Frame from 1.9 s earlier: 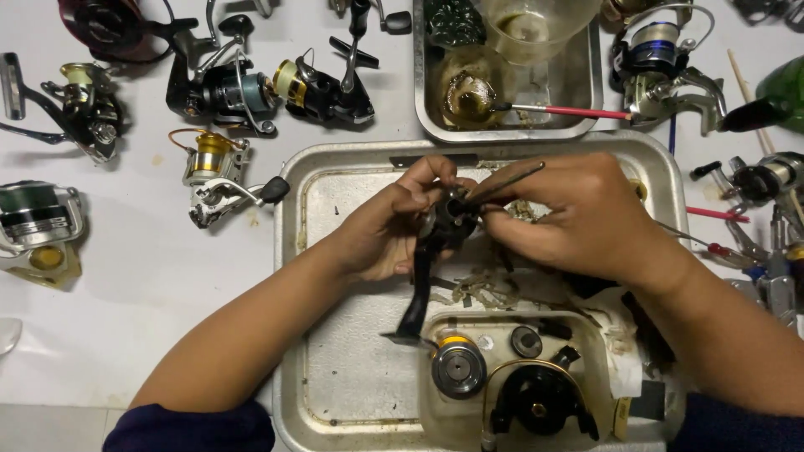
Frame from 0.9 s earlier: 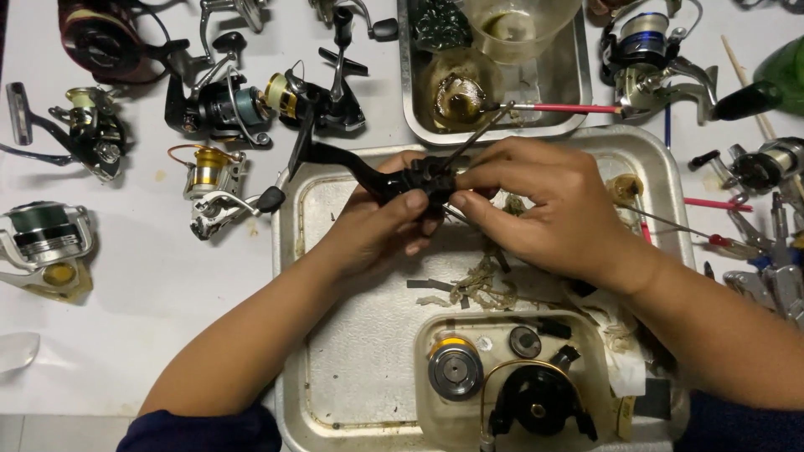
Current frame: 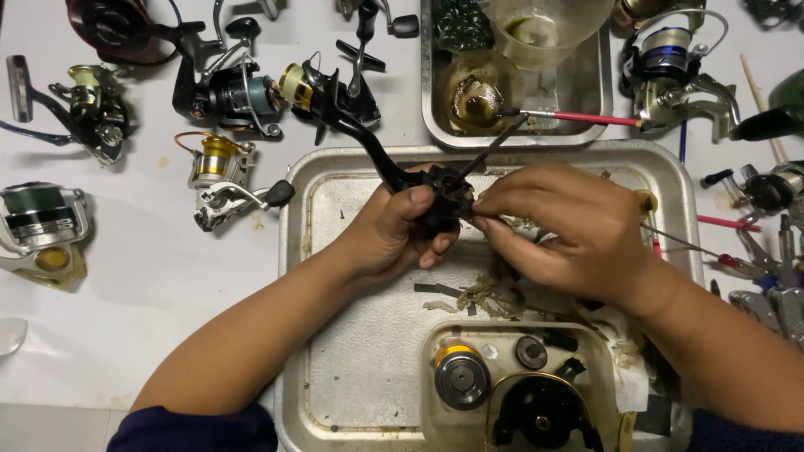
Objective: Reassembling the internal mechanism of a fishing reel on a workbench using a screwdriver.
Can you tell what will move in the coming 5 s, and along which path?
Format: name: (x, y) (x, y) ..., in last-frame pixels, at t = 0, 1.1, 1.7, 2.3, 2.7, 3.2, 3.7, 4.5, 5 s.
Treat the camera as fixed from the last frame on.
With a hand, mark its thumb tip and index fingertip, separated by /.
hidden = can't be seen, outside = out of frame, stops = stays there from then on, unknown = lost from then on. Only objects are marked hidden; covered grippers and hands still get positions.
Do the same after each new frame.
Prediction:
pink-handled screwdriver: (491, 236) (491, 236) (491, 236) (491, 236) (491, 236) (491, 236) (513, 258) (691, 186) (678, 231)
left hand: (431, 192)/(457, 204) (440, 201)/(455, 188) (443, 201)/(454, 190) (445, 191)/(455, 191) (437, 184)/(457, 203) (438, 188)/(466, 187) (442, 204)/(436, 188) (448, 208)/(459, 188) (457, 211)/(480, 183)
right hand: (481, 222)/(482, 213) (470, 216)/(475, 205) (474, 220)/(476, 208) (479, 213)/(476, 200) (487, 197)/(492, 193) (509, 177)/(511, 160) (521, 255)/(532, 250) (705, 198)/(737, 174) (730, 234)/(729, 203)

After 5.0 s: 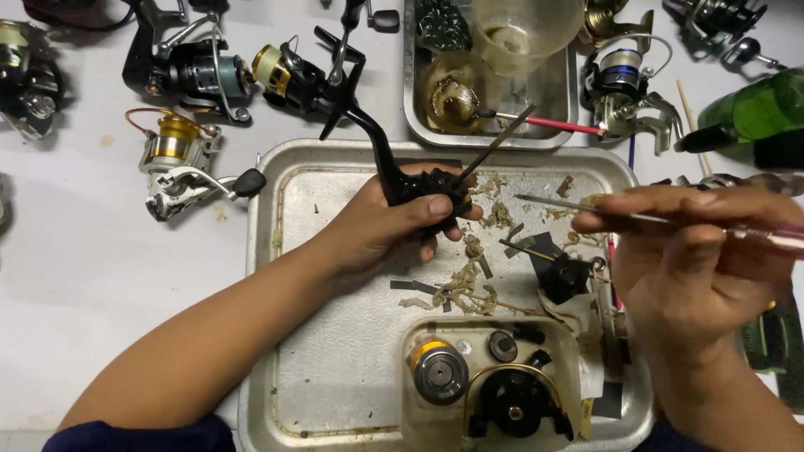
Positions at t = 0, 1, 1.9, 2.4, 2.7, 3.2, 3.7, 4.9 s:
pink-handled screwdriver: (666, 225) (620, 270) (609, 274) (605, 283) (605, 286) (630, 223) (635, 200) (607, 290)
left hand: (449, 206)/(465, 181) (452, 212)/(468, 190) (456, 215)/(470, 192) (457, 217)/(473, 192) (459, 218)/(473, 193) (462, 223)/(473, 196) stops
right hand: (699, 231)/(696, 204) (518, 251)/(546, 252) (509, 245)/(540, 246) (507, 245)/(535, 251) (506, 246)/(533, 257) (522, 227)/(553, 213) (531, 214)/(564, 210) (502, 244)/(530, 265)

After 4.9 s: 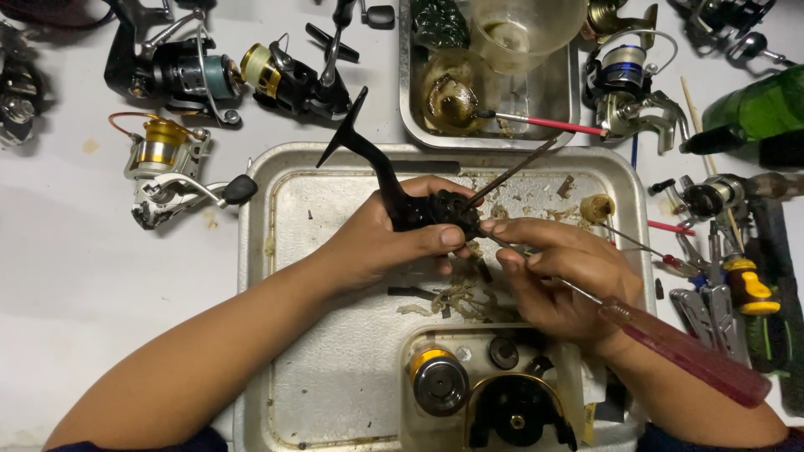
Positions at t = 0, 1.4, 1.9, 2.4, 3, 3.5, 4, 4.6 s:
black fishing reel body: (432, 213) (434, 221) (433, 225) (433, 234) (433, 232) (432, 227) (436, 211) (438, 207)
pink-handled screwdriver: (613, 311) (664, 251) (659, 270) (657, 259) (652, 276) (647, 267) (646, 267) (630, 273)
left hand: (461, 237)/(470, 203) (458, 251)/(477, 209) (454, 256)/(475, 211) (457, 266)/(480, 226) (456, 264)/(479, 226) (455, 258)/(476, 221) (452, 236)/(454, 197) (449, 221)/(443, 170)
right hand: (502, 257)/(531, 279) (545, 245)/(585, 238) (540, 260)/(577, 250) (540, 262)/(576, 257) (524, 275)/(559, 278) (524, 260)/(566, 271) (525, 247)/(562, 255) (517, 250)/(547, 250)

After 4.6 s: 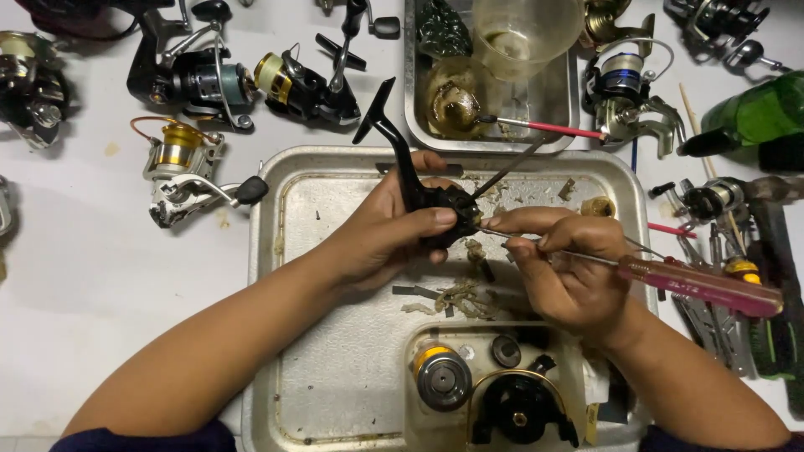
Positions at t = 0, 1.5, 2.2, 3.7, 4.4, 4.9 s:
pink-handled screwdriver: (624, 267) (601, 288) (601, 288) (596, 303) (614, 300) (629, 264)
left hand: (450, 219)/(444, 171) (449, 232)/(436, 178) (449, 230)/(433, 175) (450, 231)/(437, 173) (452, 244)/(437, 176) (454, 239)/(440, 181)
right hand: (516, 247)/(545, 246) (501, 252)/(530, 270) (502, 250)/(531, 271) (498, 259)/(531, 281) (509, 261)/(537, 282) (522, 245)/(564, 241)

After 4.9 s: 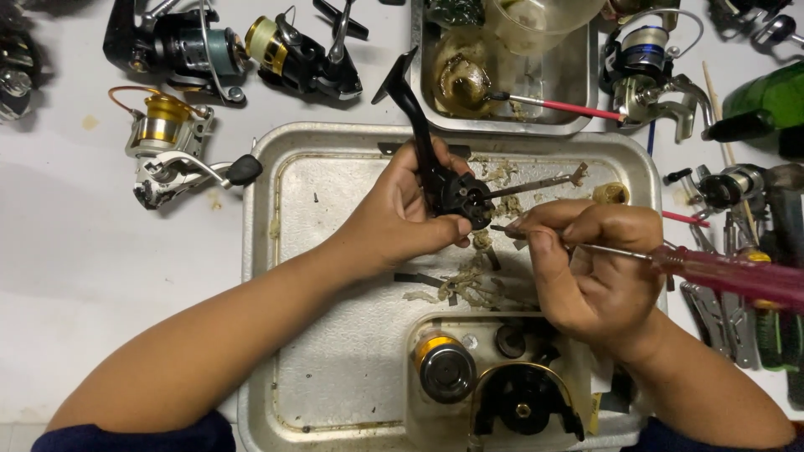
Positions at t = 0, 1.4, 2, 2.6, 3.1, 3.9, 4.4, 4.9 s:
pink-handled screwdriver: (656, 259) (660, 278) (652, 286) (658, 278) (656, 291) (663, 283) (657, 284) (651, 290)
right hand: (537, 235)/(586, 232) (534, 260)/(542, 257) (530, 255)/(542, 261) (534, 253)/(543, 258) (537, 257)/(549, 262) (539, 263)/(558, 270) (533, 260)/(555, 271) (531, 258)/(550, 270)

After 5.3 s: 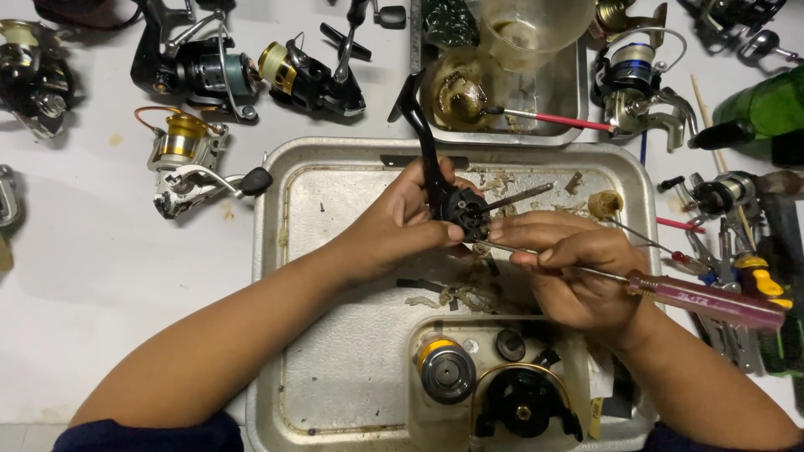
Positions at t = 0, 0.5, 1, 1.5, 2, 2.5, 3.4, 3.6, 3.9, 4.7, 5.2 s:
black fishing reel body: (456, 208) (457, 209) (460, 212) (459, 212) (458, 209) (449, 195) (461, 160) (462, 170) (455, 175) (456, 189) (454, 184)
pink-handled screwdriver: (631, 281) (629, 274) (630, 297) (623, 302) (634, 296) (690, 240) (509, 281) (493, 276) stops
left hand: (457, 232)/(456, 180) (460, 229)/(455, 184) (460, 230)/(460, 186) (462, 217)/(473, 179) (461, 214)/(466, 188) (452, 198)/(445, 175) (481, 171)/(471, 131) (483, 181)/(468, 150) (473, 184)/(456, 159) (471, 191)/(458, 170) (474, 192)/(457, 172)
right hand: (517, 258)/(542, 273) (513, 258)/(548, 252) (505, 267)/(538, 273) (499, 256)/(535, 269) (511, 258)/(546, 274) (570, 222)/(591, 210) (523, 282)/(517, 269) (525, 222)/(530, 207) (494, 206)/(501, 199) (504, 212)/(510, 212) (494, 210)/(503, 208)

